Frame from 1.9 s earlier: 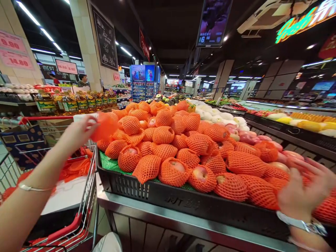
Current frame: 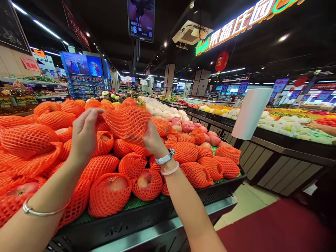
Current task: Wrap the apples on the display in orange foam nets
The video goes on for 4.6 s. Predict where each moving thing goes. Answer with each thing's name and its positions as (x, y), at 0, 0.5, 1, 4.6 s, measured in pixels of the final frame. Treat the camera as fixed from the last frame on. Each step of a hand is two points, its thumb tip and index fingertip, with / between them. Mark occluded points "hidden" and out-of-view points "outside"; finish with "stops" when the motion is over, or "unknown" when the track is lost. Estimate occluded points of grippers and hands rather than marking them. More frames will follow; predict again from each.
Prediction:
orange foam net: (127, 123) (128, 126) (127, 132) (117, 128)
left hand: (97, 112)/(105, 115) (97, 129)/(106, 131) (116, 141)/(113, 133) (119, 132)/(115, 136)

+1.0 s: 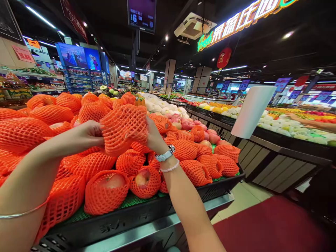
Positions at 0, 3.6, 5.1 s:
orange foam net: (124, 128) (114, 123) (119, 118)
left hand: (112, 137)/(110, 129) (116, 128)/(112, 131) (118, 131)/(114, 119)

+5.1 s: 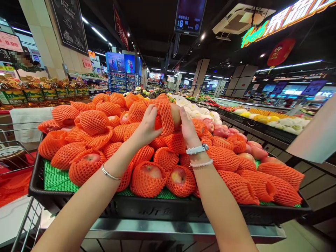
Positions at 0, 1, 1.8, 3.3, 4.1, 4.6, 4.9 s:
orange foam net: (164, 116) (162, 121) (161, 123) (166, 128) (170, 117) stops
red-yellow apple: (174, 116) (162, 118) (160, 121) hidden (171, 118) stops
left hand: (160, 127)/(161, 116) (149, 107)/(151, 102) (146, 107)/(145, 114) (147, 120)/(160, 115) (164, 126)/(159, 111) (163, 126)/(163, 114) (160, 124)/(165, 116)
right hand: (181, 107)/(172, 109) (169, 116)/(162, 113) (171, 116)/(162, 118) unknown

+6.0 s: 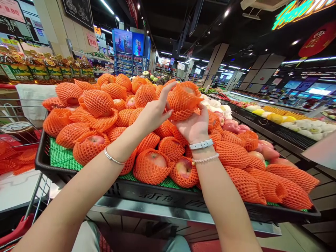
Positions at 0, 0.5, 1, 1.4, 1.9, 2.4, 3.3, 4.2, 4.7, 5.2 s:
orange foam net: (184, 101) (180, 100) (167, 98) (167, 100) (174, 110) (173, 114) (174, 114) (171, 116) (171, 116) (167, 115)
red-yellow apple: (184, 99) (181, 98) (167, 99) (167, 101) (173, 111) (173, 114) (174, 114) (171, 116) (171, 116) (167, 115)
left hand: (171, 110)/(176, 88) (177, 120)/(176, 86) (173, 108)/(162, 82) (168, 90)/(171, 95) (160, 95)/(179, 103) (158, 101)/(176, 104) (161, 101)/(177, 107) (164, 107)/(171, 106) unknown

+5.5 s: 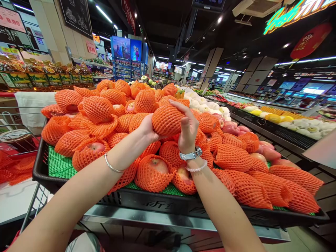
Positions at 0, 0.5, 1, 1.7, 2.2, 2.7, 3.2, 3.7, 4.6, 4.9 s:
orange foam net: (167, 120) (169, 123) (170, 125) (167, 124) (168, 124) (168, 123) (167, 123) (169, 124) (166, 112) (165, 106)
red-yellow apple: (167, 120) (169, 123) (170, 125) (167, 124) (168, 124) (168, 123) (167, 123) (169, 124) (166, 112) (165, 106)
left hand: (164, 113)/(172, 106) (164, 113)/(174, 110) (162, 111)/(169, 109) (161, 111)/(169, 110) (160, 112)/(168, 111) (160, 110)/(167, 111) (158, 107)/(165, 110) (162, 108)/(166, 108) (151, 108)/(165, 105) (144, 103)/(164, 99)
right hand: (180, 115)/(170, 105) (184, 110)/(180, 112) (185, 112)/(174, 110) (182, 114)/(171, 103) (188, 112)/(170, 105) (182, 113)/(177, 101) (185, 112)/(169, 106) (189, 115)/(171, 111) (192, 106)/(193, 93) (172, 114)/(165, 104)

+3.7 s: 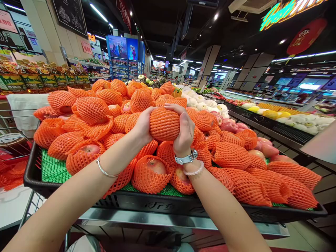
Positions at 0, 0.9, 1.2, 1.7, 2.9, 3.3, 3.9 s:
orange foam net: (165, 124) (162, 111) (160, 106) (172, 104) hidden hidden hidden
red-yellow apple: (165, 124) (162, 111) (160, 106) (172, 104) hidden hidden hidden
left hand: (158, 108)/(162, 107) (146, 107)/(161, 104) (139, 102)/(160, 98) (144, 89)/(162, 93) (151, 96)/(158, 92) (154, 98)/(159, 94) (148, 90)/(164, 93)
right hand: (184, 114)/(166, 111) (187, 104)/(188, 91) (167, 113)/(160, 103) (182, 98)/(170, 102) unknown

